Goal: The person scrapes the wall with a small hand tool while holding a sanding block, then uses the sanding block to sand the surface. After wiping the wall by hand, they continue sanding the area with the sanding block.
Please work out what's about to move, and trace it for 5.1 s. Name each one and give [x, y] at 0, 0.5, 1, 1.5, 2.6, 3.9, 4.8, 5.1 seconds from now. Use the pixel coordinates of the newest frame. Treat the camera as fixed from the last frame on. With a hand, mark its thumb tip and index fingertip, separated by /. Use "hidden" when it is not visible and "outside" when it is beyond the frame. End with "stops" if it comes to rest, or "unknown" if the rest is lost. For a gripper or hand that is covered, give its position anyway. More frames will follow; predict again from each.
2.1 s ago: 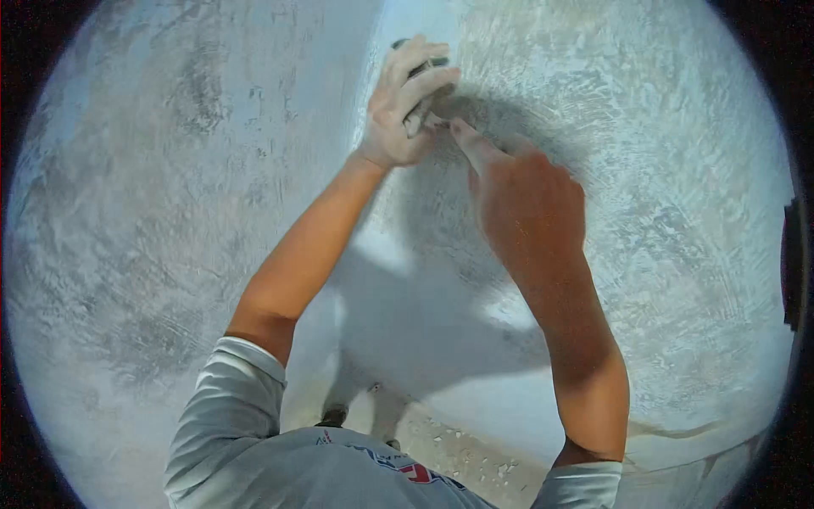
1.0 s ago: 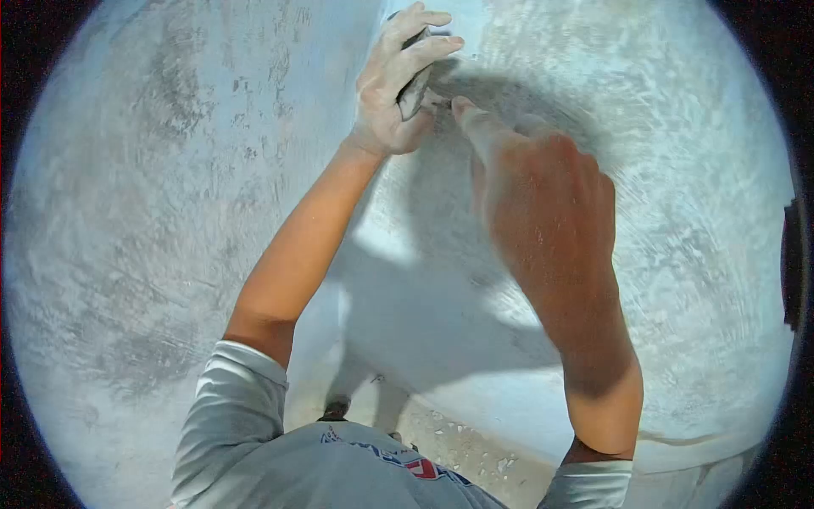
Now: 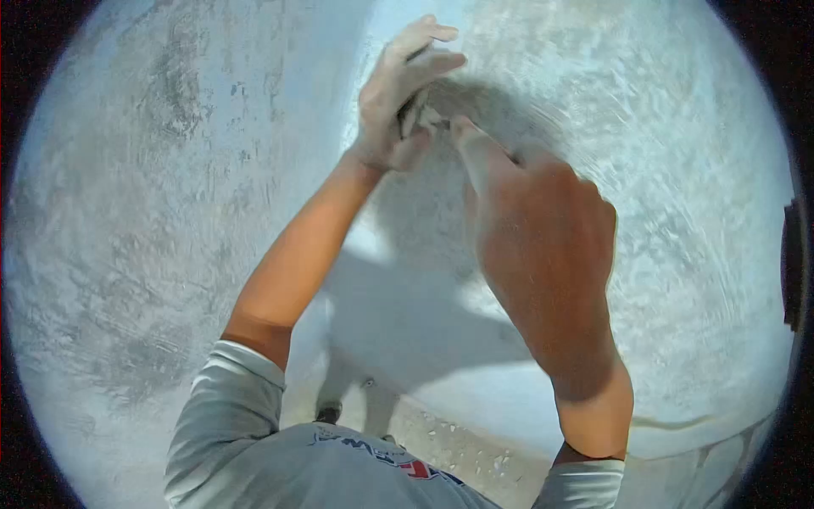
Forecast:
dark oval-bladed hand trowel: [415, 92] [528, 156] [393, 72] [512, 132] [500, 137] [531, 149] [529, 170] [466, 125]
left hand: [443, 115]/[464, 63] [564, 210]/[595, 176] [428, 111]/[449, 69] [564, 190]/[587, 156] [552, 195]/[567, 150] [574, 209]/[601, 178] [573, 231]/[598, 211] [517, 185]/[531, 148]
right hand: [486, 176]/[482, 149] [584, 270]/[582, 223] [479, 150]/[461, 108] [580, 244]/[571, 196] [571, 247]/[561, 195] [597, 249]/[589, 217] [587, 280]/[578, 232] [536, 233]/[519, 184]

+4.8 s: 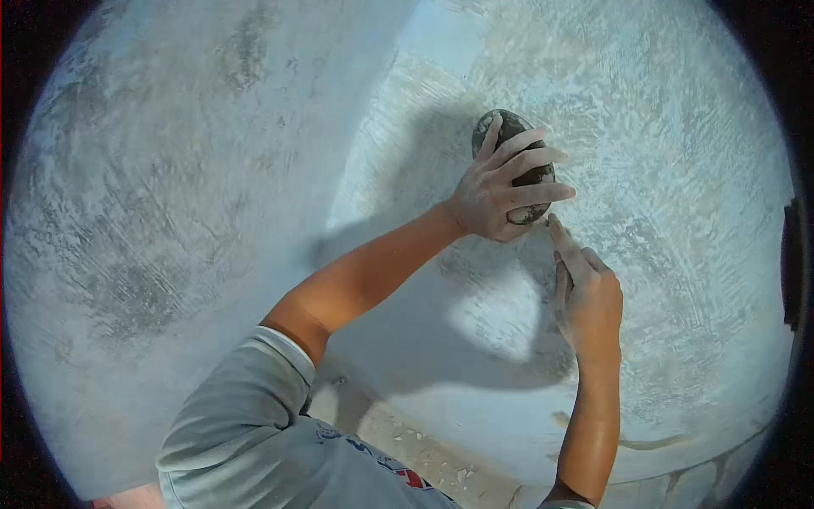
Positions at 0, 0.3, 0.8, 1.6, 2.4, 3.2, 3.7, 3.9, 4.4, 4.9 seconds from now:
dark oval-bladed hand trowel: [514, 167] [467, 126] [451, 110] [445, 110] [408, 434] [395, 441] [494, 228] [538, 130] [513, 91] [469, 49]
left hand: [547, 221]/[568, 202] [503, 178]/[517, 150] [483, 162]/[506, 136] [479, 174]/[497, 148] [295, 415]/[287, 397] [339, 386]/[327, 363] [493, 288]/[534, 239] [551, 203]/[588, 148] [547, 154]/[571, 126] [482, 96]/[518, 62]
right hand: [558, 264]/[551, 221] [515, 219]/[504, 177] [504, 205]/[495, 167] [487, 207]/[487, 173] [407, 440]/[415, 440] [406, 441]/[413, 432] [524, 313]/[527, 284] [579, 223]/[581, 186] [596, 213]/[570, 149] [543, 138]/[511, 88]

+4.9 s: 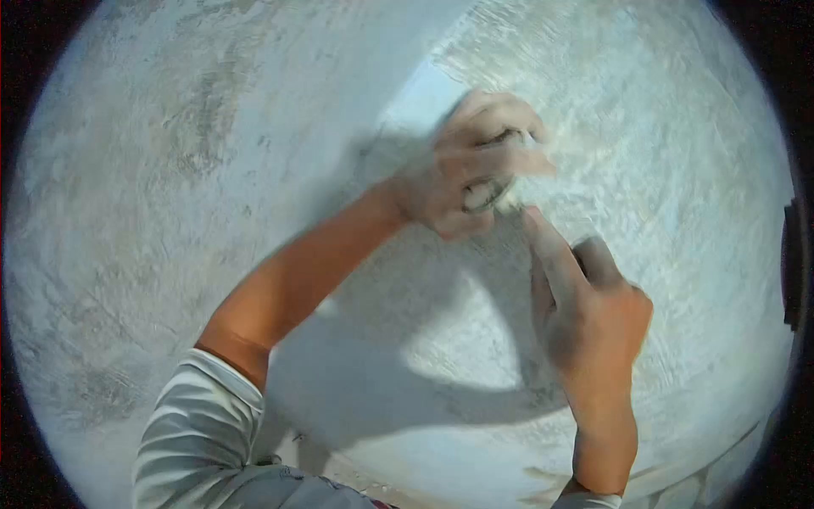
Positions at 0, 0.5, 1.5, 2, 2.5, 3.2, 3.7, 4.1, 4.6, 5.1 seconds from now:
dark oval-bladed hand trowel: [490, 155] [546, 203] [482, 152] [539, 207] [441, 129] [519, 205] [454, 167] [526, 218] [488, 183] [451, 158]
left hand: [504, 229]/[542, 178] [555, 244]/[611, 233] [511, 196]/[548, 165] [565, 262]/[604, 242] [459, 161]/[509, 133] [561, 275]/[590, 232] [489, 207]/[511, 154] [547, 259]/[592, 241] [526, 232]/[554, 194] [497, 212]/[524, 166]
right hand: [554, 269]/[532, 214] [604, 304]/[602, 271] [564, 253]/[537, 208] [602, 301]/[592, 268] [512, 203]/[501, 172] [588, 295]/[575, 264] [526, 242]/[506, 210] [589, 313]/[578, 271] [549, 264]/[542, 230] [530, 248]/[514, 206]

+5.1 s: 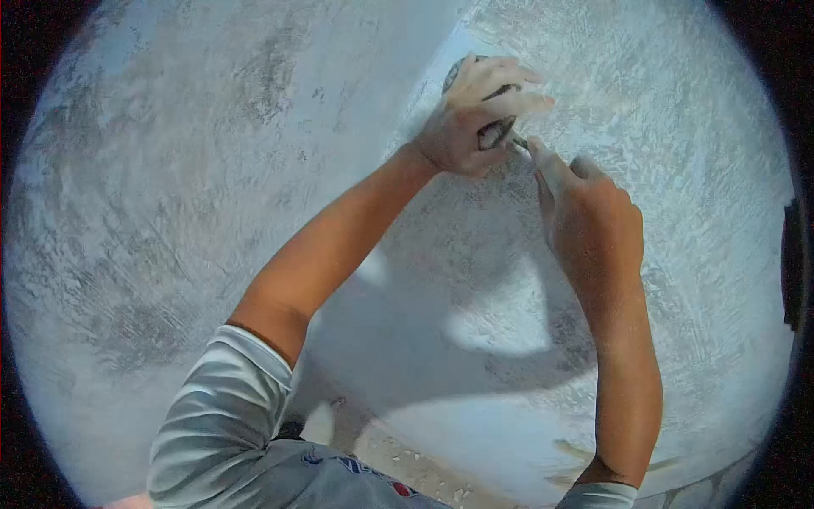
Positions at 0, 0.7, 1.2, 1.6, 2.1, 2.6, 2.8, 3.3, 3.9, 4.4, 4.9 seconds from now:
dark oval-bladed hand trowel: [483, 104] [522, 131] [487, 106] [563, 173] [462, 93] [543, 148] [559, 163] [457, 83] [577, 193] [509, 138] [552, 169]
left hand: [528, 152]/[549, 110] [544, 170]/[580, 136] [523, 140]/[555, 108] [586, 223]/[629, 207] [487, 125]/[520, 94] [581, 203]/[612, 174] [599, 241]/[627, 187] [498, 125]/[515, 80] [592, 242]/[641, 230] [522, 175]/[569, 143] [569, 218]/[617, 210]
right hand: [559, 184]/[543, 147] [593, 219]/[585, 193] [560, 180]/[553, 158] [623, 280]/[615, 240] [530, 160]/[518, 133] [612, 242]/[604, 209] [623, 258]/[617, 222] [526, 144]/[517, 122] [629, 295]/[626, 257] [575, 216]/[566, 183] [615, 274]/[605, 233]

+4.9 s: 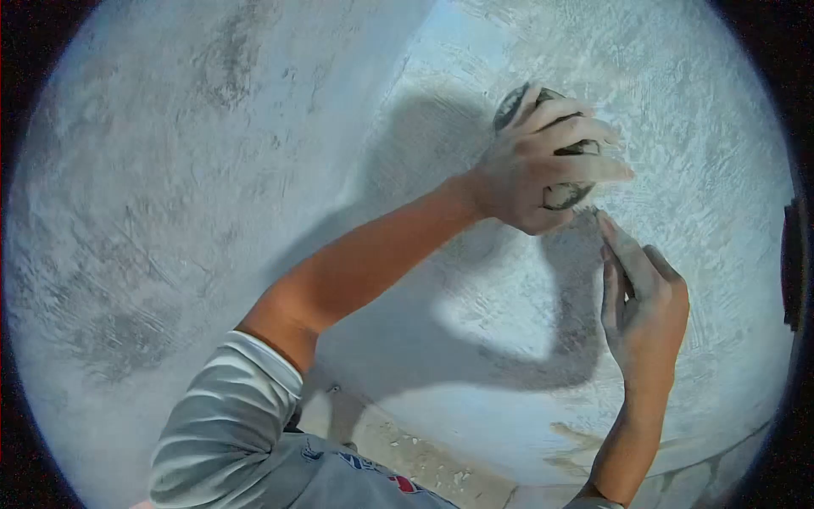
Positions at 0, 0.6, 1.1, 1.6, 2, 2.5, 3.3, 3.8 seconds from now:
dark oval-bladed hand trowel: [548, 146] [451, 73] [538, 140] [504, 118] [458, 75] [548, 147] [469, 90] [518, 127]
left hand: [567, 199]/[619, 191] [480, 117]/[515, 78] [568, 193]/[610, 178] [533, 166]/[567, 141] [467, 104]/[516, 80] [576, 209]/[606, 168] [506, 138]/[531, 103] [539, 176]/[574, 145]
right hand: [617, 260]/[606, 216] [524, 149]/[516, 125] [598, 247]/[589, 207] [568, 222]/[558, 181] [522, 154]/[521, 145] [595, 247]/[591, 214] [535, 179]/[532, 150] [571, 218]/[568, 191]

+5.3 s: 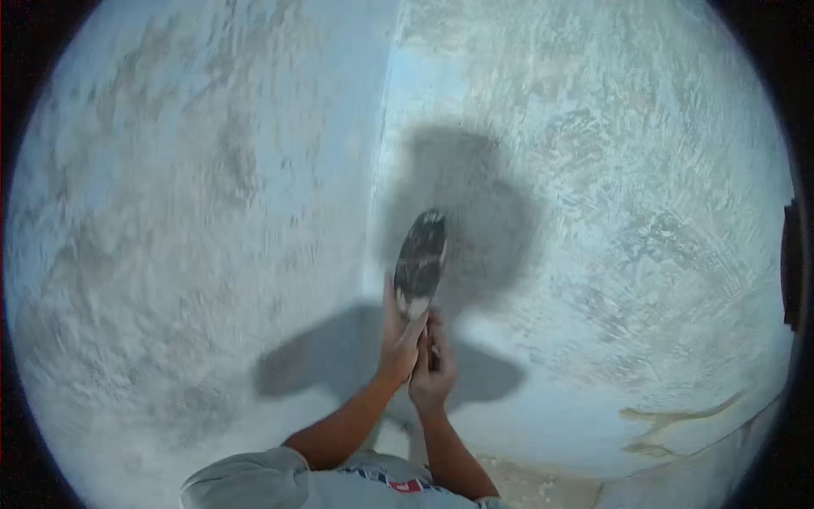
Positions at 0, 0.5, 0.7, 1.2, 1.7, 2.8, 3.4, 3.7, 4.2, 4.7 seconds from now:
dark oval-bladed hand trowel: [421, 261] [404, 316] [422, 305] [450, 250] [454, 161] [402, 124] [409, 126] [409, 129] [427, 129] [425, 121]
left hand: [423, 311]/[393, 275] [405, 362]/[400, 323] [411, 336]/[414, 314] [427, 274]/[433, 257] [438, 167]/[456, 160] [398, 156]/[429, 152] [399, 154]/[429, 144] [401, 150]/[426, 140] [406, 148]/[432, 140] [409, 137]/[429, 134]
right hand: [419, 343]/[429, 325] [416, 377]/[419, 359] [422, 374]/[418, 357] [439, 314]/[457, 266] [448, 208]/[491, 140] [408, 171]/[432, 112] [414, 170]/[437, 102] [421, 178]/[440, 113] [429, 172]/[459, 109] [428, 160]/[449, 96]

